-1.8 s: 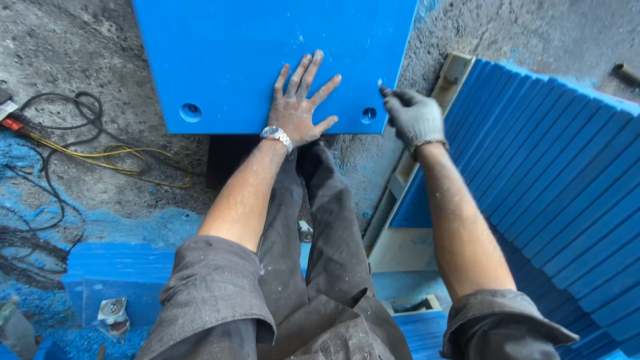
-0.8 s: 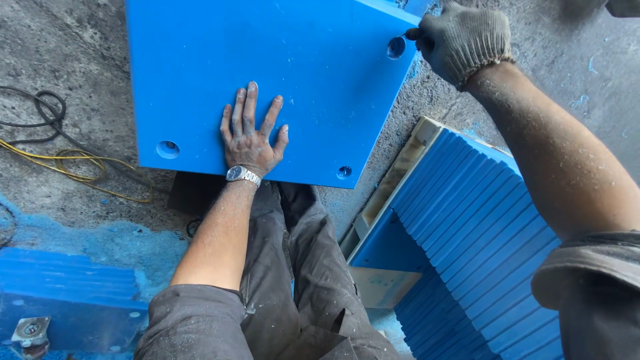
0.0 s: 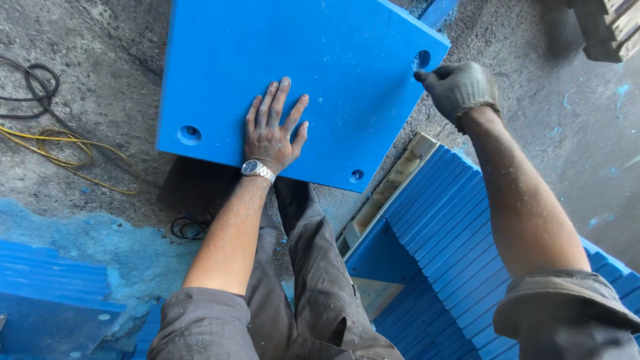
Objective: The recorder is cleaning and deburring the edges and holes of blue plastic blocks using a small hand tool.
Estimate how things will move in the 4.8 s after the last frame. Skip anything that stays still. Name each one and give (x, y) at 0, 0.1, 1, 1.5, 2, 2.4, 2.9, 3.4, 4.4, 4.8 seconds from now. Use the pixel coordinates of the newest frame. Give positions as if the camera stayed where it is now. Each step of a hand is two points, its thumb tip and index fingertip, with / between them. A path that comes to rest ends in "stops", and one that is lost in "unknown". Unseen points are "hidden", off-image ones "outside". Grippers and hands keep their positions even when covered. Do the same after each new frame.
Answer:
blue plastic plate with corner holes: (290, 75) (290, 75) (290, 75) (290, 75) (290, 75) (290, 75) (290, 75) (290, 75) (366, 69) (374, 89)
small deburring hand tool: (421, 76) (394, 66) hidden hidden hidden outside (230, 64) (245, 61) (421, 161) (411, 163)
left hand: (304, 124)/(304, 95) (282, 116)/(274, 86) (207, 76)/(181, 61) (209, 74)/(182, 58) (211, 74)/(183, 57) (210, 72)/(180, 55) (243, 88)/(188, 40) (247, 80)/(189, 33) (256, 87)/(238, 50) (256, 140)/(237, 118)
right hand: (422, 78)/(433, 84) (395, 71)/(407, 73) outside outside outside outside (235, 74)/(244, 62) (242, 67)/(263, 69) (405, 163)/(420, 168) (401, 169)/(414, 171)

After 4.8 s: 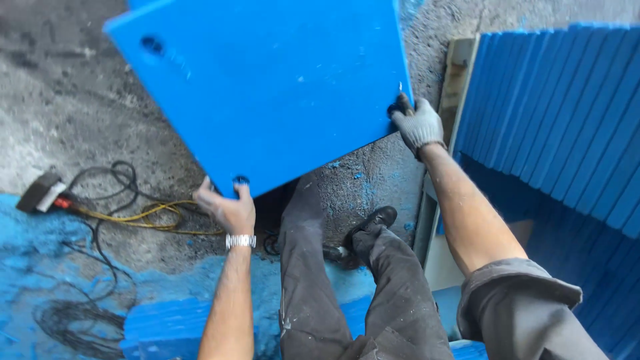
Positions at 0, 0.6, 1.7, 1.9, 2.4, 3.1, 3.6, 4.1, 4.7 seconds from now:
blue plastic plate with corner holes: (280, 75) (429, 152) (534, 218) (533, 217) (539, 221) (546, 210) stops
small deburring hand tool: (403, 102) (430, 207) (491, 231) (470, 234) (471, 230) (377, 232) (434, 199) (396, 61) (378, 18)
left hand: (237, 183)/(209, 177) (256, 153)/(253, 147) (444, 195)/(425, 192) (449, 199)/(431, 196) (455, 197)/(439, 194) (381, 212)/(374, 214) (356, 190)/(350, 177) (339, 112)/(325, 46) (340, 100)/(320, 29)
right hand: (395, 115)/(415, 106) (424, 216)/(428, 218) (484, 230)/(481, 232) (470, 228)/(466, 229) (473, 226)/(464, 224) (375, 238)/(374, 239) (430, 205)/(432, 198) (403, 67)/(409, 58) (388, 22)/(396, 12)

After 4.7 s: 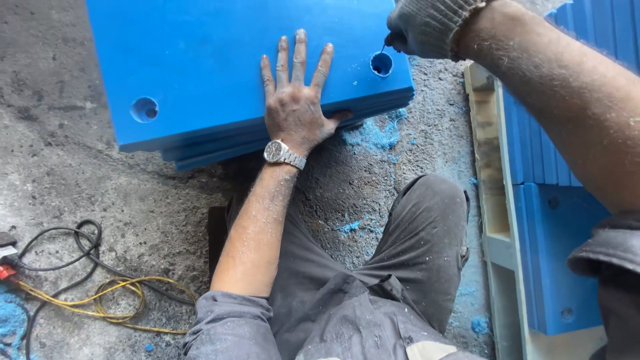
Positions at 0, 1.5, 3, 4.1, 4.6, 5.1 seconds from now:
small deburring hand tool: (390, 40) (403, 21) (151, 88) hidden outside (223, 140)
blue plastic plate with corner holes: (245, 50) (245, 50) (245, 50) (245, 50) (171, 44) (32, 164)
left hand: (350, 124)/(332, 46) (355, 105)/(331, 30) (159, 129)/(69, 113) (161, 125)/(64, 111) (199, 117)/(125, 90) (179, 194)/(97, 192)
right hand: (402, 43)/(408, 35) (410, 2)/(416, 2) (151, 78)/(168, 59) (133, 73)/(136, 55) outside (230, 156)/(216, 123)

